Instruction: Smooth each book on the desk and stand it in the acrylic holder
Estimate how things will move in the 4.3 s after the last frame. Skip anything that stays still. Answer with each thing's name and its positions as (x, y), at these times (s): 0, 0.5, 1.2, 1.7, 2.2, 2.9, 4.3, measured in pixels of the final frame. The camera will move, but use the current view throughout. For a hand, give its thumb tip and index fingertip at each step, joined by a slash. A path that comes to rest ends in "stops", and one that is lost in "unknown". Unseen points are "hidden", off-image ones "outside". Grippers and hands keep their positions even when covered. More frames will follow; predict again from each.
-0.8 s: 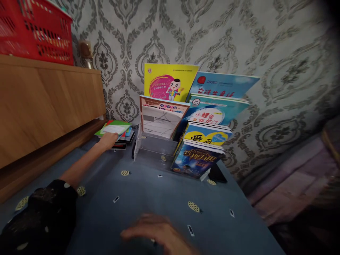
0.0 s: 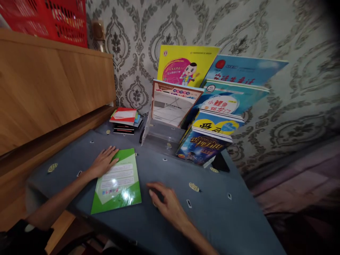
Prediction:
green children's book: (117, 178) (142, 198) (154, 200) (153, 200) (154, 200) (159, 196) (164, 190)
left hand: (117, 159)/(118, 150) (144, 173)/(147, 162) (155, 173)/(160, 166) (150, 170)/(150, 162) (150, 170)/(154, 164) (159, 179)/(161, 168) (154, 169)/(153, 161)
right hand: (150, 191)/(144, 186) (157, 187)/(150, 180) (161, 182)/(160, 169) (167, 182)/(165, 170) (170, 181)/(166, 176) (174, 176)/(168, 168) (189, 177)/(184, 177)

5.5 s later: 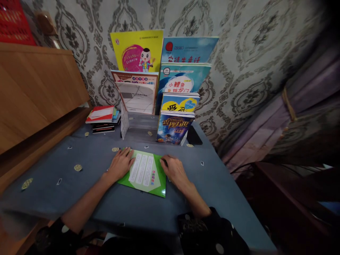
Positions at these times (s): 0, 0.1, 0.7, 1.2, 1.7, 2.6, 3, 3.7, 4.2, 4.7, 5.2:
green children's book: (142, 170) (142, 170) (142, 169) (142, 170) (141, 169) (137, 169) (135, 169) (132, 170) stops
left hand: (133, 158)/(134, 152) (134, 157)/(134, 152) (138, 158)/(138, 152) (141, 159)/(141, 152) (143, 160)/(143, 152) (146, 160)/(147, 154) (147, 162)/(150, 155) (149, 164)/(150, 156) (156, 167)/(160, 157) (155, 167)/(159, 157) (154, 163)/(157, 155)
right hand: (162, 160)/(161, 162) (161, 160)/(160, 162) (161, 160)/(160, 163) (161, 160)/(161, 163) (162, 160)/(160, 163) (159, 161)/(157, 163) (158, 161)/(154, 162) (156, 162)/(152, 163) (159, 160)/(157, 154) (153, 169)/(156, 173) (155, 190)/(158, 186)

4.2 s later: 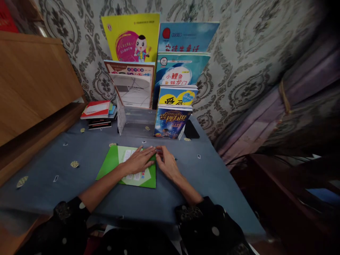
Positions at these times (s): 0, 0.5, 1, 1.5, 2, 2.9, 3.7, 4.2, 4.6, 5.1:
green children's book: (129, 166) (129, 166) (130, 166) (134, 177) (134, 174) stops
left hand: (154, 161)/(158, 151) (153, 162)/(157, 152) (151, 157)/(154, 149) (134, 150)/(131, 149) (132, 149)/(131, 147) (137, 151)/(135, 145) (140, 153)/(142, 146) (145, 154)/(146, 146) (148, 156)/(149, 147) (156, 160)/(158, 148)
right hand: (157, 154)/(154, 149) (150, 163)/(154, 167) (153, 183)/(156, 179) (161, 156)/(156, 155) (157, 152)/(152, 150) (152, 157)/(148, 152) (152, 158)/(148, 152) (153, 157)/(148, 153) (155, 153)/(150, 147) (159, 148)/(154, 144)

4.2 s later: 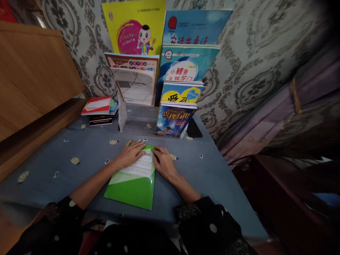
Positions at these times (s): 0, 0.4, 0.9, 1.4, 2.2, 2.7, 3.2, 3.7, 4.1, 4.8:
green children's book: (134, 172) (134, 172) (134, 172) (134, 172) (134, 173) (133, 173) (134, 171) (134, 172) (135, 173) (140, 163)
left hand: (146, 152)/(147, 145) (149, 155)/(150, 145) (157, 158)/(159, 147) (155, 158)/(160, 150) (149, 204)/(158, 192) (149, 214)/(161, 197) (145, 161)/(149, 150) (130, 164)/(132, 149) (127, 197)/(133, 172) (113, 168)/(119, 160)
right hand: (154, 155)/(149, 151) (156, 151)/(151, 145) (160, 146)/(156, 142) (158, 147)/(154, 144) (155, 150)/(151, 148) (156, 152)/(152, 148) (157, 152)/(151, 148) (157, 152)/(152, 148) (156, 153)/(151, 149) (166, 166)/(165, 163)

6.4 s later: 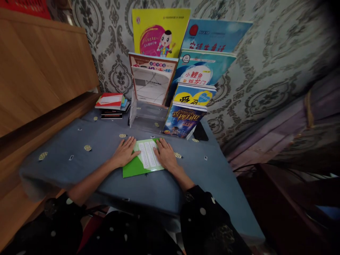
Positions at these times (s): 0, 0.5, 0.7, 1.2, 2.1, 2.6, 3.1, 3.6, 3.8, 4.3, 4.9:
green children's book: (147, 157) (148, 157) (148, 156) (148, 156) (148, 154) (165, 153) (152, 162) stops
left hand: (140, 151)/(138, 139) (137, 149)/(136, 140) (136, 149)/(136, 141) (148, 142)/(143, 140) (150, 140)/(145, 140) (143, 146)/(149, 147) (142, 163)/(146, 160) (159, 150)/(165, 145) (161, 149)/(166, 143) (151, 147)/(153, 141) (140, 146)/(140, 140)
right hand: (155, 148)/(156, 141) (131, 174)/(130, 160) (134, 185)/(129, 172) (144, 184)/(137, 177) (144, 183)/(138, 179) unknown

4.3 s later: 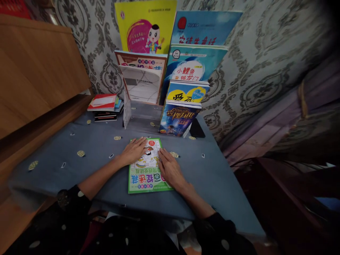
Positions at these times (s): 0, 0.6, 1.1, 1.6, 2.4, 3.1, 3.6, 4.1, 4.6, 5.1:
green children's book: (148, 164) (148, 164) (147, 159) (146, 154) (146, 153) (145, 153) (146, 155) (144, 156) (141, 160) (140, 161)
left hand: (146, 149)/(148, 141) (135, 149)/(136, 142) (125, 157)/(122, 157) (133, 147)/(132, 140) (136, 142)/(136, 139) (137, 143)/(139, 139) (136, 146)/(140, 140) (137, 145)/(141, 140) (139, 148)/(141, 146) (139, 149)/(145, 144)
right hand: (158, 161)/(155, 152) (170, 186)/(166, 181) (166, 160)/(164, 155) (161, 153)/(160, 147) (139, 147)/(137, 140) (139, 147)/(138, 140) (139, 151)/(139, 141) (143, 151)/(143, 143) (140, 156)/(140, 145) (141, 155)/(143, 144)

